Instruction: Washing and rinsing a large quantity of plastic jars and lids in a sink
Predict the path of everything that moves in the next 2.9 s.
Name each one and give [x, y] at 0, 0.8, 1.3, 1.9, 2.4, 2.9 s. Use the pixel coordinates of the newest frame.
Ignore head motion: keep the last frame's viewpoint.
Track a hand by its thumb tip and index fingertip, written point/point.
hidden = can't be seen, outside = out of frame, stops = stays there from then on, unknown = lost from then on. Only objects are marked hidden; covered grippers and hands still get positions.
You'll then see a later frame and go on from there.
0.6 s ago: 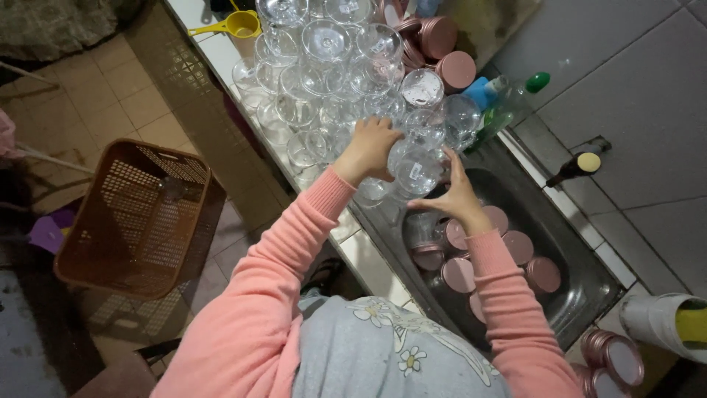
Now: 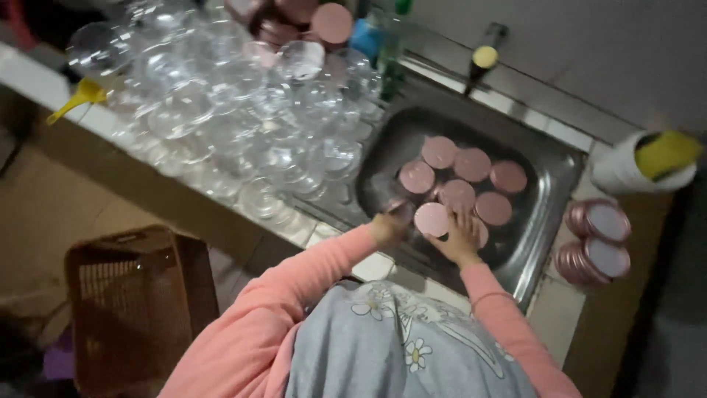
clear plastic jar: [398, 218] [397, 200] [392, 195] [389, 187] [401, 203] [401, 203]
pink lid with white liner: [432, 219] [436, 214] [405, 217] [410, 214] [488, 164] [429, 133]
pink lid: [416, 176] [416, 176] [416, 176] [416, 176] [441, 145] [424, 129]
left hand: [418, 205]/[408, 219] [399, 200]/[400, 169] [384, 172]/[386, 165] [393, 173]/[384, 156] [445, 149]/[440, 136] [451, 145]/[433, 117]
right hand: [424, 236]/[448, 203] [428, 240]/[436, 199] [415, 232]/[409, 201] [417, 218]/[417, 207] [507, 146]/[483, 130] [437, 136]/[439, 125]

